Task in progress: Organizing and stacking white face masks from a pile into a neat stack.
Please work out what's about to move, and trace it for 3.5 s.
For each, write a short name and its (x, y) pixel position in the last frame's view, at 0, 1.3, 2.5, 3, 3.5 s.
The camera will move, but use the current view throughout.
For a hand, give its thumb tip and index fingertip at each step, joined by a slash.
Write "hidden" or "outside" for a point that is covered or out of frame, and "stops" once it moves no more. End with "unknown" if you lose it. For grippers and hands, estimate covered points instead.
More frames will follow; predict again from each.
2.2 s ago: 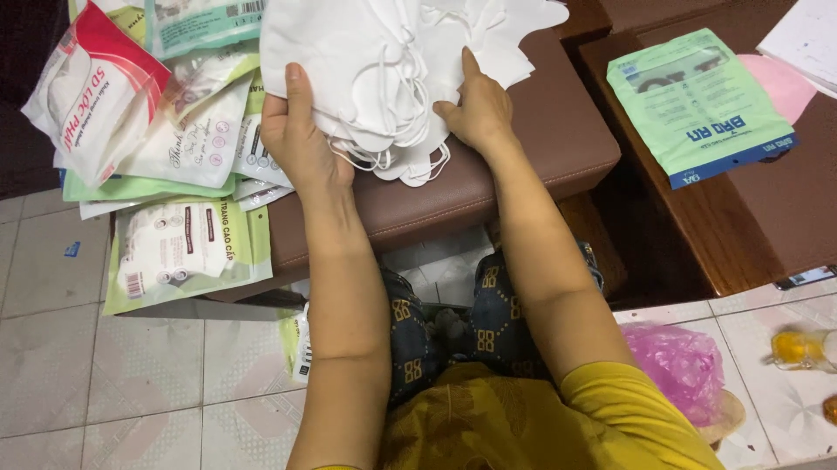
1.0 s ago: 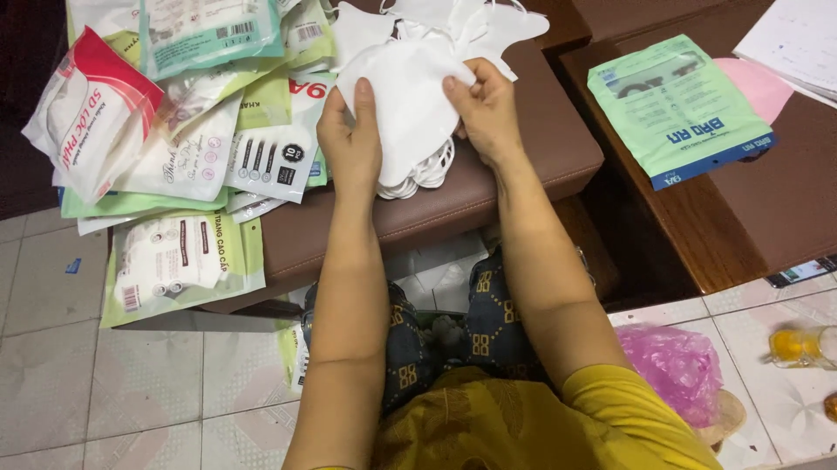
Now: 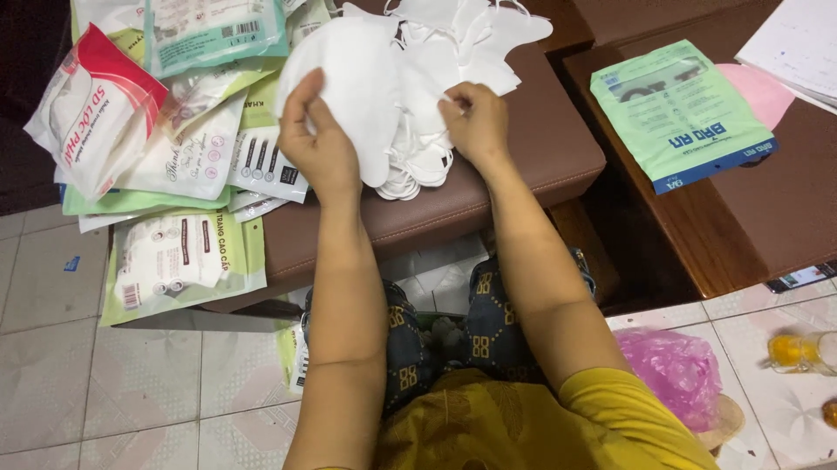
stack of white face masks: (345, 91) (363, 114) (361, 102) (360, 100) (367, 115)
white face mask: hidden hidden (434, 67) (433, 75) (452, 77)
left hand: (318, 105)/(319, 77) (337, 112)/(349, 93) (334, 86)/(340, 91) (337, 100)/(323, 79) (339, 115)/(351, 96)
right hand: (448, 107)/(448, 100) (447, 100)/(445, 94) (431, 113)/(428, 90) (439, 122)/(437, 119) (508, 57)/(505, 47)

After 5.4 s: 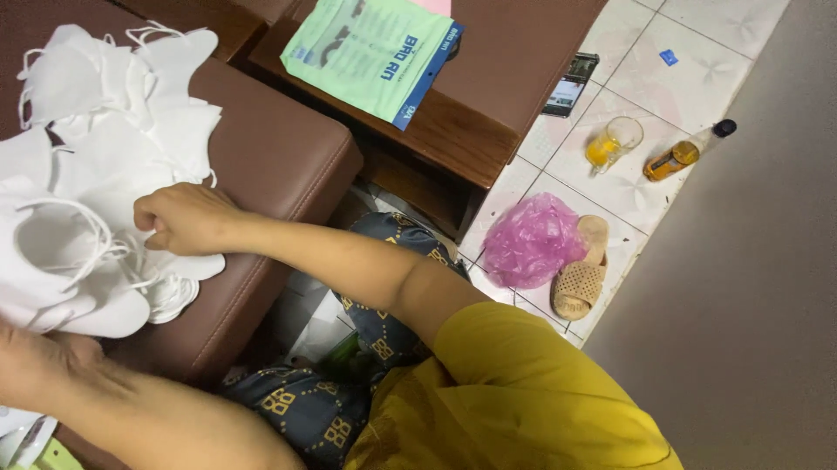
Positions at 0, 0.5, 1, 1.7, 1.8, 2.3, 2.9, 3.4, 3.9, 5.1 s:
stack of white face masks: (55, 261) (66, 259) (78, 257) (51, 257) (53, 258) outside (72, 237) outside outside outside
white face mask: (115, 176) (109, 114) (86, 219) hidden hidden hidden hidden hidden hidden hidden
white face mask: hidden hidden hidden (131, 162) (131, 162) (141, 112) (51, 212) hidden hidden hidden
white face mask: hidden hidden hidden hidden hidden hidden hidden (112, 180) (120, 130) hidden
right hand: (157, 245)/(155, 233) (157, 136)/(150, 125) (115, 225)/(110, 216) (155, 217)/(148, 186) (163, 210)/(157, 195) (174, 119)/(163, 101) (83, 241)/(55, 232) (159, 225)/(150, 192) (130, 128)/(130, 119) (129, 131)/(128, 125)

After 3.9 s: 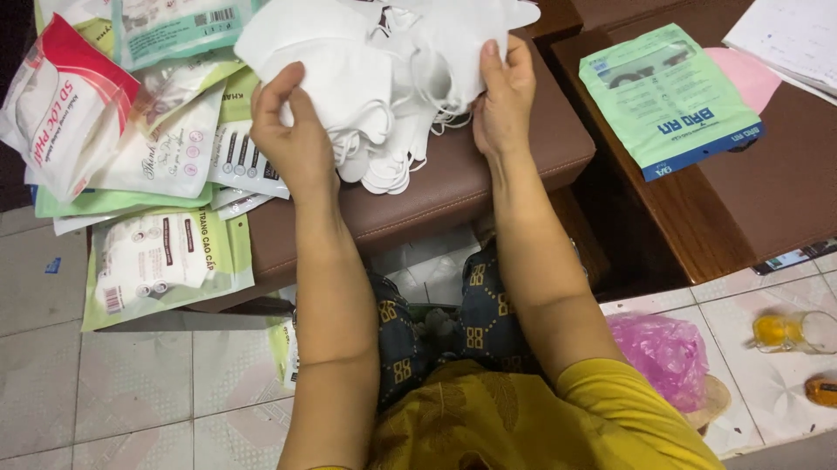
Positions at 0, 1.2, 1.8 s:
stack of white face masks: (320, 72) (334, 72) (348, 75)
white face mask: hidden (456, 48) (344, 62)
left hand: (304, 93)/(306, 72) (319, 93)/(308, 68) (315, 80)/(317, 99)
right hand: (484, 49)/(483, 42) (481, 51)/(475, 46) (435, 96)/(448, 67)

